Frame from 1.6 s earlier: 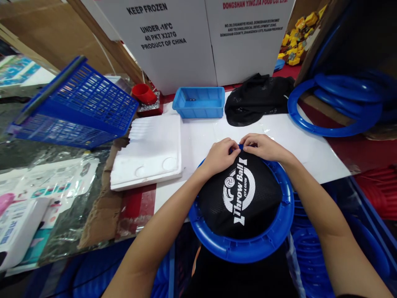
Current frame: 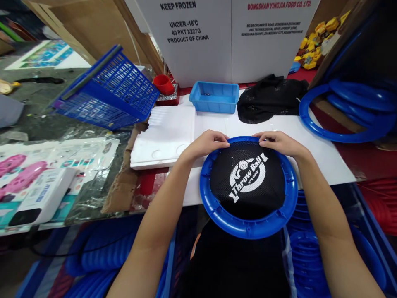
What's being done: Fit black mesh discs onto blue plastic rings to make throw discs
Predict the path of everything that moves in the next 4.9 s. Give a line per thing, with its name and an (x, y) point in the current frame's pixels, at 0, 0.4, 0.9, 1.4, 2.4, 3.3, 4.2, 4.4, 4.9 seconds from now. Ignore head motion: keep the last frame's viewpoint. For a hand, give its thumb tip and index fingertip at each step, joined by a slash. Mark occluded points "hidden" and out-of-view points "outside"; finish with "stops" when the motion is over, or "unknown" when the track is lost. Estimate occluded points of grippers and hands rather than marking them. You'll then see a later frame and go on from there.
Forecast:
left hand: (231, 145)/(228, 147) (232, 145)/(227, 147) (233, 142)/(229, 146) (231, 143)/(230, 147) (232, 142)/(227, 147) (239, 138)/(238, 141) (242, 138)/(239, 141) (243, 139)/(243, 141) (246, 146)/(247, 142)
right hand: (259, 143)/(260, 146) (260, 143)/(260, 147) (261, 144)/(262, 148) (262, 144)/(261, 147) (263, 145)/(261, 149) (255, 139)/(254, 142) (248, 141)/(247, 142) (246, 139)/(245, 141) (250, 136)/(250, 135)

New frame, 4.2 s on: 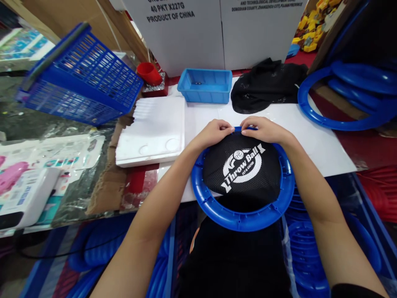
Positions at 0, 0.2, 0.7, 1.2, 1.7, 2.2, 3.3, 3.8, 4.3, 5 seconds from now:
blue plastic ring with black Throw Ball mesh: (243, 177) (242, 178) (242, 179) (252, 166) (251, 166) (249, 178) (250, 173) stops
left hand: (236, 130)/(234, 134) (237, 131)/(237, 133) (240, 138)/(242, 134) (223, 139)/(212, 145) (219, 133)/(219, 135) (242, 156)/(240, 144) (229, 131)/(228, 134) stops
right hand: (242, 132)/(241, 134) (241, 131)/(239, 133) (245, 127)/(244, 126) (259, 143)/(259, 137) (257, 144)/(262, 141) (253, 149)/(255, 144) (262, 131)/(262, 134) (261, 133)/(260, 136) (254, 131)/(254, 134) (254, 129)/(253, 131)

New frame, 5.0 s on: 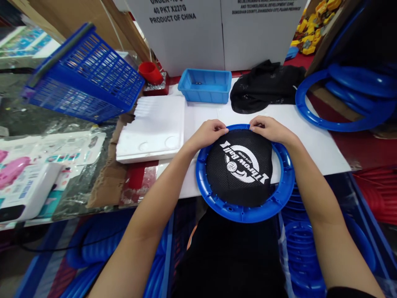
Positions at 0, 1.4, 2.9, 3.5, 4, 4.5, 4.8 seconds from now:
blue plastic ring with black Throw Ball mesh: (244, 172) (239, 180) (238, 181) (240, 182) (237, 170) (252, 156) (248, 161)
left hand: (229, 130)/(228, 133) (231, 132)/(227, 136) (228, 136)/(226, 138) (226, 138)/(227, 139) (226, 131)/(228, 130) (221, 139)/(208, 147) (239, 140)/(238, 131)
right hand: (252, 128)/(251, 130) (237, 132)/(237, 134) (239, 134)/(238, 138) (239, 136)/(238, 138) (253, 119)/(250, 122) (256, 149)/(257, 139) (247, 152)/(248, 140)

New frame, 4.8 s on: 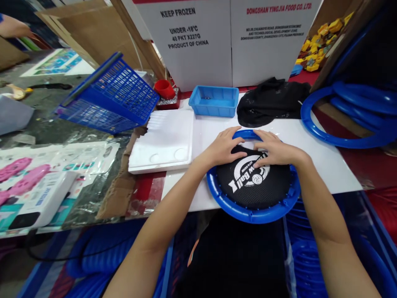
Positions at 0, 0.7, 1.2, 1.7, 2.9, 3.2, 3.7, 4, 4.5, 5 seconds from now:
blue plastic ring with black Throw Ball mesh: (254, 175) (244, 180) (247, 175) (251, 177) (245, 173) (246, 175) (248, 177) stops
left hand: (245, 154)/(245, 145) (227, 146)/(225, 147) (227, 144)/(225, 145) (226, 144)/(226, 143) (228, 146)/(225, 145) (231, 155)/(227, 153) (227, 144)/(227, 145) (227, 143)/(226, 142) (227, 143)/(227, 139) (234, 147)/(236, 144)
right hand: (253, 167)/(254, 154) (262, 152)/(266, 151) (266, 141)/(269, 143) (268, 140)/(269, 143) (267, 139)/(266, 142) (257, 148)/(252, 145) (261, 139)/(260, 141) stops

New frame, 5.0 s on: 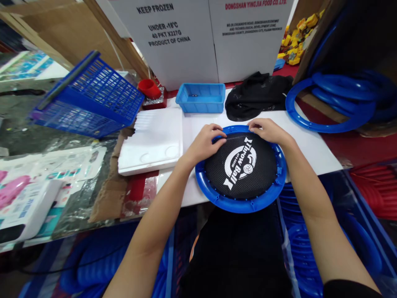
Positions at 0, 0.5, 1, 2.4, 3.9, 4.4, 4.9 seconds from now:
blue plastic ring with black Throw Ball mesh: (241, 168) (240, 173) (239, 174) (238, 179) (236, 176) (242, 160) (239, 181)
left hand: (224, 141)/(226, 138) (222, 137)/(223, 139) (221, 137)/(221, 134) (228, 144)/(228, 144) (228, 139)/(230, 135) (213, 138)/(213, 139) (233, 152)/(236, 144)
right hand: (251, 129)/(247, 132) (243, 134)/(242, 136) (243, 133)/(243, 135) (234, 143)/(226, 142) (243, 127)/(242, 128) (258, 139)/(257, 134) (244, 156)/(244, 149)

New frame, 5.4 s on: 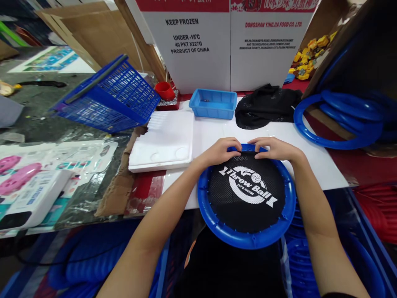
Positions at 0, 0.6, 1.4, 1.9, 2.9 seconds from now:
left hand: (241, 154)/(242, 154) (237, 144)/(238, 139) (243, 148)/(244, 149) (239, 147)/(239, 149) (236, 151)/(235, 152)
right hand: (254, 157)/(257, 156) (252, 145)/(252, 148) (247, 148)/(246, 150) (242, 149)/(242, 151) (242, 155)/(241, 155)

